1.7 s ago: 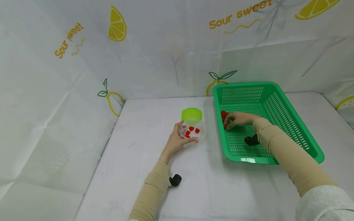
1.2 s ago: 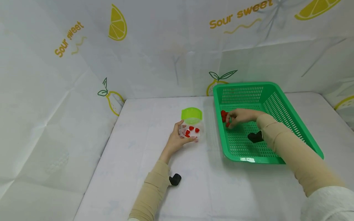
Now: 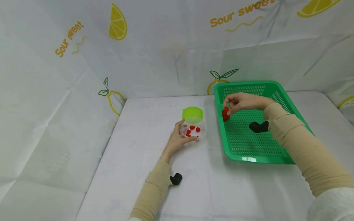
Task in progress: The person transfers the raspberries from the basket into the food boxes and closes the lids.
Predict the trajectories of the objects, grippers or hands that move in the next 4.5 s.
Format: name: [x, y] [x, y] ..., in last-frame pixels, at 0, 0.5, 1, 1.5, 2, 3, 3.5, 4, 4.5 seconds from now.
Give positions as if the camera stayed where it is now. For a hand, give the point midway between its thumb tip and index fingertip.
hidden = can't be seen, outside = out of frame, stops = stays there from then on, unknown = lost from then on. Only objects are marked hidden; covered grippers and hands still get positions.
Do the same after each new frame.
red raspberry: [226, 110] [215, 108] [205, 111] [200, 109] [195, 112] [193, 122] [194, 124] [198, 127] [200, 132]
right hand: [231, 111] [220, 110] [209, 111] [204, 110] [199, 112] [197, 122] [198, 125] [201, 127] [202, 128]

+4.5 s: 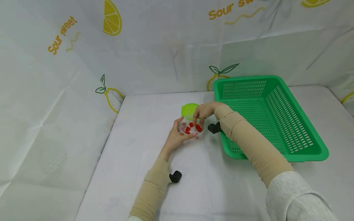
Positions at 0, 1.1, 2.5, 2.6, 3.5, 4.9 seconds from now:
right hand: [201, 126] [196, 121] [226, 106] [227, 106] [231, 113] [230, 117]

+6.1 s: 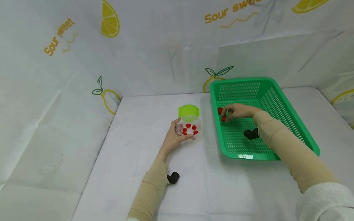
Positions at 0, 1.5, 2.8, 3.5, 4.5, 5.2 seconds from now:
red raspberry: [223, 119] [225, 109] [195, 112] [185, 115] [185, 123] [188, 125]
right hand: [228, 119] [230, 109] [200, 112] [189, 115] [190, 123] [192, 124]

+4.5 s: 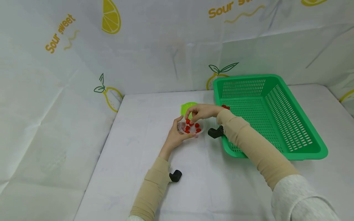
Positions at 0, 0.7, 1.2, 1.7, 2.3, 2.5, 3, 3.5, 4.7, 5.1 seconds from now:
red raspberry: [188, 122] [191, 123] [193, 125] stops
right hand: [193, 121] [195, 123] [197, 124] [197, 123] [194, 119] [196, 114] [208, 103] [223, 100] [234, 111] [233, 113]

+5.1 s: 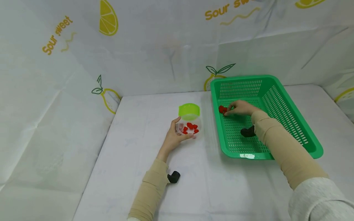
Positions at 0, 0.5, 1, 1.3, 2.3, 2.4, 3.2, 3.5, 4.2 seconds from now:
red raspberry: [226, 114] [226, 114] [226, 114] [227, 113] [225, 106] [224, 105] [207, 103] [198, 104] [190, 106]
right hand: [230, 113] [231, 114] [231, 114] [232, 114] [231, 106] [231, 105] [213, 103] [204, 103] [195, 106]

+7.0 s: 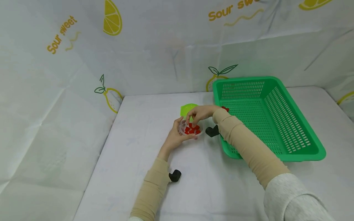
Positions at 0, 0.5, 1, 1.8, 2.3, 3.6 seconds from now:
right hand: [195, 125] [194, 125] [192, 123] [211, 106] [227, 102] [227, 112]

